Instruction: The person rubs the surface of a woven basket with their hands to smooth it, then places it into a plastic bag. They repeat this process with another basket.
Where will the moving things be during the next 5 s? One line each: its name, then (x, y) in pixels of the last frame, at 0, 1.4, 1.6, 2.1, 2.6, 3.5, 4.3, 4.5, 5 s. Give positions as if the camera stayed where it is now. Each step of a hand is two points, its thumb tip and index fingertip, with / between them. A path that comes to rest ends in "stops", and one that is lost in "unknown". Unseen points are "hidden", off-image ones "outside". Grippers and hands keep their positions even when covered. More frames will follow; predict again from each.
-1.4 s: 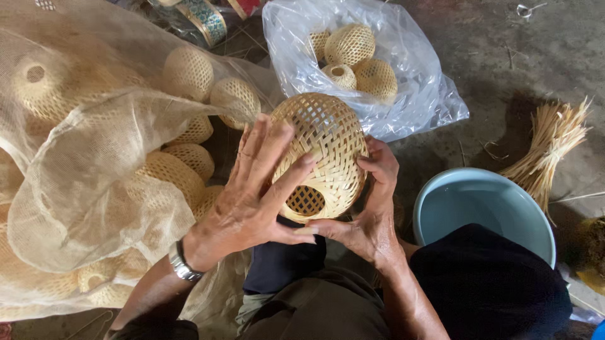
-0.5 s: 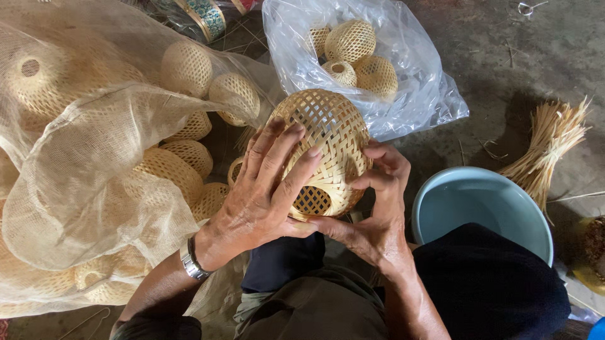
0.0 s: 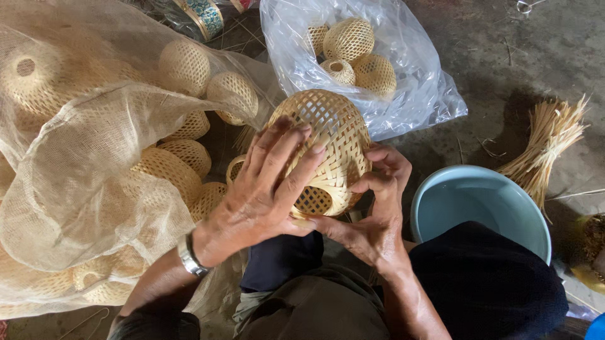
left hand: (325, 236)/(318, 149) (321, 225)/(310, 149) (321, 224)/(309, 149) (318, 228)/(305, 150) (320, 228)/(306, 151) (315, 226)/(315, 146) (313, 227)/(313, 143) (317, 227)/(314, 142) (325, 224)/(319, 140)
right hand: (310, 223)/(354, 183) (310, 225)/(355, 178) (310, 223)/(351, 179) (308, 227)/(351, 173) (309, 224)/(350, 177) (308, 222)/(351, 172) (308, 224)/(349, 162) (308, 219)/(351, 165) (306, 219)/(350, 168)

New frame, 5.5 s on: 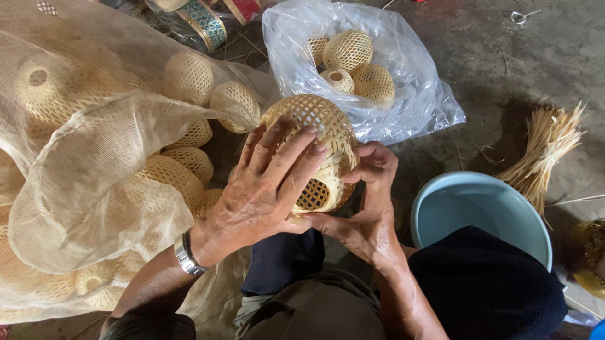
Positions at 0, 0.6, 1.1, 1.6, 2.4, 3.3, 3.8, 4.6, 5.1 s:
left hand: (310, 219)/(321, 148) (329, 236)/(327, 139) (329, 230)/(324, 144) (329, 221)/(325, 145) (328, 224)/(328, 153) (331, 236)/(316, 145) (324, 232)/(320, 151) (322, 219)/(310, 137) (320, 219)/(307, 137)
right hand: (305, 221)/(347, 174) (328, 224)/(368, 138) (327, 222)/(365, 151) (315, 218)/(348, 183) (316, 221)/(350, 176) (316, 226)/(356, 178) (314, 224)/(354, 177) (317, 220)/(355, 179) (315, 219)/(353, 175)

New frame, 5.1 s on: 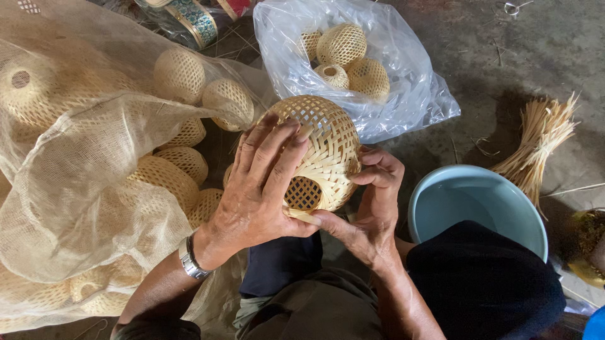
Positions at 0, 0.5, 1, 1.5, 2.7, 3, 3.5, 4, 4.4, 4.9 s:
left hand: (318, 221)/(304, 138) (318, 216)/(303, 137) (327, 222)/(312, 140) (312, 243)/(335, 164) (316, 214)/(309, 137) (320, 225)/(316, 142) (314, 228)/(325, 146) (321, 221)/(310, 134) (319, 222)/(310, 132) (316, 223)/(312, 134)
right hand: (313, 221)/(352, 176) (312, 219)/(346, 180) (310, 220)/(344, 174) (319, 233)/(362, 154) (308, 217)/(340, 182) (306, 221)/(344, 171) (304, 215)/(346, 171) (310, 219)/(349, 170) (308, 218)/(345, 175) (309, 219)/(346, 171)

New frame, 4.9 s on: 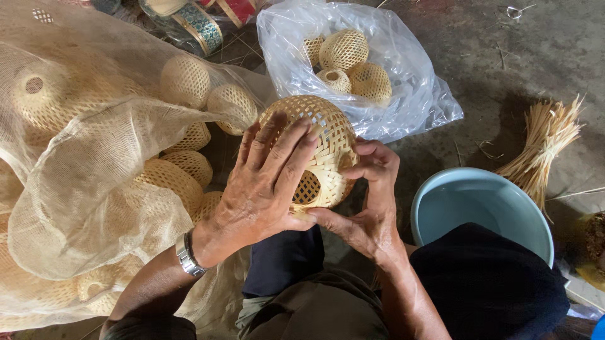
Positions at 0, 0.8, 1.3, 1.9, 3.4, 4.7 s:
woven bamboo basket: (306, 153) (309, 153) (320, 135) (351, 95) (303, 160) (329, 134)
left hand: (317, 222)/(312, 134) (322, 224)/(315, 127) (330, 205)/(327, 120) (337, 161)/(366, 76) (316, 120)/(309, 89) (316, 159)/(321, 115)
right hand: (309, 217)/(346, 170) (311, 214)/(352, 169) (322, 201)/(363, 160) (338, 145)/(379, 119) (338, 129)/(345, 108) (333, 164)/(342, 138)

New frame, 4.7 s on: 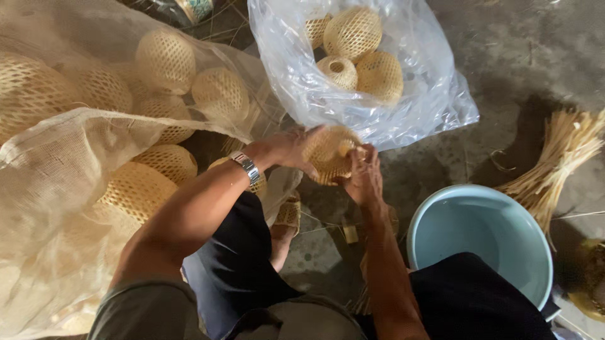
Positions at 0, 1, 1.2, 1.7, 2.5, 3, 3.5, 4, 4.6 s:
woven bamboo basket: (331, 155) (351, 141) (342, 139) (346, 129) (333, 129) (339, 125) stops
left hand: (314, 181)/(323, 126) (337, 193)/(331, 94) (335, 179)/(326, 90) (332, 197)/(311, 79) (328, 188)/(299, 79) (337, 194)/(284, 93) (349, 201)/(272, 105) (346, 202)/(267, 106) (342, 214)/(282, 107)
right hand: (333, 181)/(346, 152) (341, 196)/(410, 103) (336, 194)/(400, 100) (330, 179)/(421, 109) (331, 194)/(412, 108) (334, 198)/(393, 161) (326, 198)/(391, 170) (325, 205)/(383, 180) (324, 210)/(391, 173)

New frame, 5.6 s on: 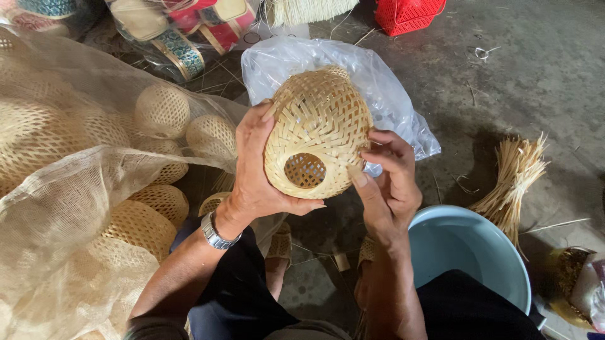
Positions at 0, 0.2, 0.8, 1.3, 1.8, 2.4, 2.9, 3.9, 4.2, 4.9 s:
left hand: (324, 201)/(268, 114) (324, 200)/(271, 115) (321, 197)/(270, 113) (324, 206)/(280, 124) (330, 209)/(281, 130) (327, 213)/(290, 140) (324, 216)/(297, 136) (328, 210)/(305, 133) (329, 214)/(300, 138) (329, 215)/(299, 140)
right hand: (353, 173)/(364, 156) (351, 174)/(359, 164) (348, 168)/(353, 160) (326, 198)/(362, 166) (321, 204)/(357, 173) (310, 212)/(354, 167) (309, 207)/(350, 171) (310, 205)/(349, 162) (315, 212)/(369, 157) (315, 208)/(360, 167)

